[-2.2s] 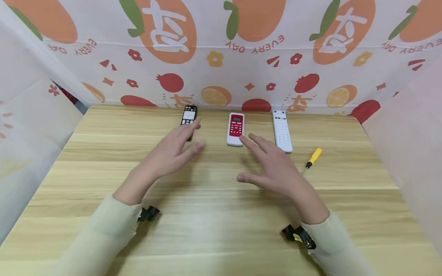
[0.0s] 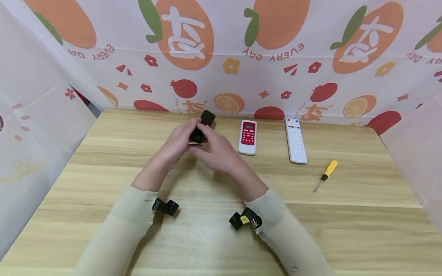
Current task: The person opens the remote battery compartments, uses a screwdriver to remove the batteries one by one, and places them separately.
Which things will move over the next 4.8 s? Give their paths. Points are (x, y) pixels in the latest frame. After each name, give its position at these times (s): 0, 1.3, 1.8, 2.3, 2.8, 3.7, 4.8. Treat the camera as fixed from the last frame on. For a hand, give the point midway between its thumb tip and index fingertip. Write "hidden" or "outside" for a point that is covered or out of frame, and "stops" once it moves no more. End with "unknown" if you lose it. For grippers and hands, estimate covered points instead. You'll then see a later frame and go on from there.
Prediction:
black remote control: (202, 127) (230, 154) (225, 158) (224, 159) (221, 159) (226, 163) (230, 168)
left hand: (185, 119) (221, 153) (218, 162) (217, 162) (217, 163) (219, 166) (221, 172)
right hand: (179, 134) (219, 134) (212, 147) (210, 150) (211, 149) (233, 155) (269, 167)

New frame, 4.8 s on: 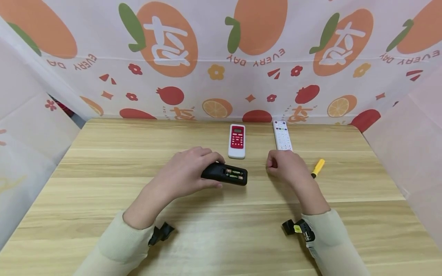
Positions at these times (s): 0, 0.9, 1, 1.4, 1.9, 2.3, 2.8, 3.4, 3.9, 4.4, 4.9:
black remote control: (218, 172) (218, 180) (219, 180) (222, 185) stops
yellow screwdriver: (316, 172) (316, 172) (316, 172) (315, 174) (317, 174) (304, 168) (251, 158) (235, 170) (231, 199) (232, 198) (234, 190)
black and gold battery: (235, 172) (233, 178) (233, 178) (234, 183) (232, 183) (233, 183) (232, 184) (231, 183) (230, 182) stops
black and gold battery: (235, 177) (233, 183) (233, 183) (235, 187) (233, 187) (234, 187) (233, 187) hidden hidden hidden hidden
left hand: (211, 177) (211, 183) stops
right hand: (258, 169) (277, 155) (284, 153) (301, 154) (303, 160) (289, 151) (241, 149) (223, 176) (223, 204) (227, 200) (229, 195)

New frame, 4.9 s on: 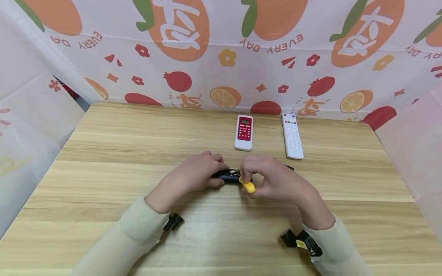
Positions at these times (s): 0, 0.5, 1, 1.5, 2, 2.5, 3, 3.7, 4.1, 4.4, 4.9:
yellow screwdriver: (247, 185) (247, 185) (247, 170) (248, 167) (245, 169) (245, 191) (246, 187) (247, 170) (247, 171) (248, 169) (268, 152)
black and gold battery: (234, 172) (236, 162) (237, 150) stops
black and gold battery: hidden hidden (235, 181) (236, 181) (236, 180) hidden hidden (236, 168) (235, 159) stops
right hand: (235, 188) (234, 189) (234, 173) (234, 169) (232, 172) (232, 193) (233, 190) (235, 173) (236, 174) (235, 172) (250, 146)

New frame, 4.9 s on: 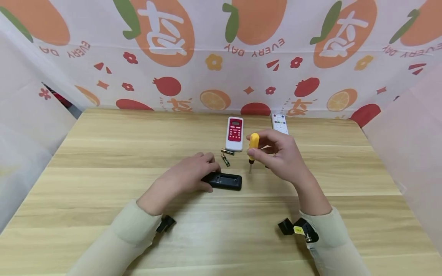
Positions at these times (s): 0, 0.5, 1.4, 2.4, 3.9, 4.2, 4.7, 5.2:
black remote control: (218, 180) (210, 172) (184, 142) (181, 138) stops
yellow screwdriver: (252, 152) (269, 152) (296, 147) (302, 147) (321, 157) (320, 159) (318, 161) (314, 163)
left hand: (205, 182) (196, 173) (174, 139) (172, 138) (233, 136) (236, 140) (232, 136) (232, 137)
right hand: (237, 147) (252, 134) (273, 122) (280, 120) (303, 143) (302, 148) (298, 149) (299, 141)

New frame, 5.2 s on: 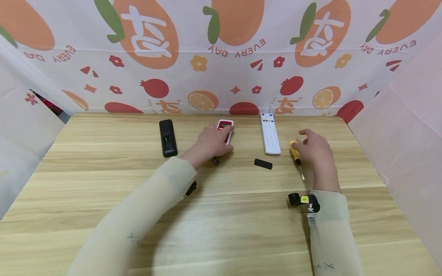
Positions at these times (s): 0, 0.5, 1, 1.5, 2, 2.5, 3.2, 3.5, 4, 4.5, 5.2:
white remote with red face: (224, 134) (220, 132) (227, 130) (224, 131) (228, 140) (223, 147) (221, 147) (222, 148) (217, 152) (217, 154) (217, 164)
white battery cover: hidden hidden hidden (239, 148) (248, 146) (243, 150) (245, 148) (248, 150) (263, 155) (263, 164) (266, 163)
black and green battery: hidden hidden hidden hidden hidden hidden hidden hidden (238, 152) (238, 153) (236, 166)
left hand: (220, 137) (214, 126) (211, 123) (211, 126) (218, 138) (226, 149) (223, 150) (222, 151) (220, 154) (220, 155) (218, 167)
right hand: (285, 138) (276, 133) (237, 131) (229, 136) (234, 133) (228, 138) (225, 144) (229, 143) (252, 156) (255, 166) (283, 144)

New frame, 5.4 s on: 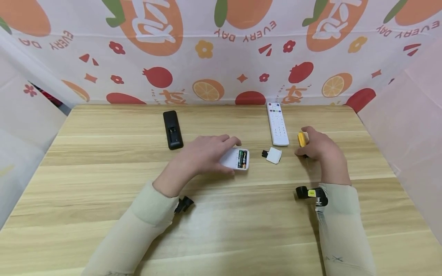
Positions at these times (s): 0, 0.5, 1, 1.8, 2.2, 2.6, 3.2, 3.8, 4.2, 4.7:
yellow screwdriver: (305, 147) (299, 142) (259, 131) (229, 140) (229, 141) (222, 138) (221, 140) (204, 148) (206, 143) (222, 135)
white remote with red face: (226, 158) (218, 167) (213, 172) (214, 170) (215, 170) (215, 170) (213, 176) (210, 174) stops
black and green battery: (244, 159) (236, 166) (230, 166) (231, 165) (231, 165) (231, 164) hidden hidden (220, 150) (220, 150)
left hand: (226, 160) (216, 170) (212, 170) (214, 169) (209, 170) (208, 171) (212, 169) (209, 167) (204, 172) (205, 172)
right hand: (289, 140) (281, 128) (251, 118) (227, 135) (222, 141) (218, 147) (212, 154) (204, 158) (212, 150) (226, 135)

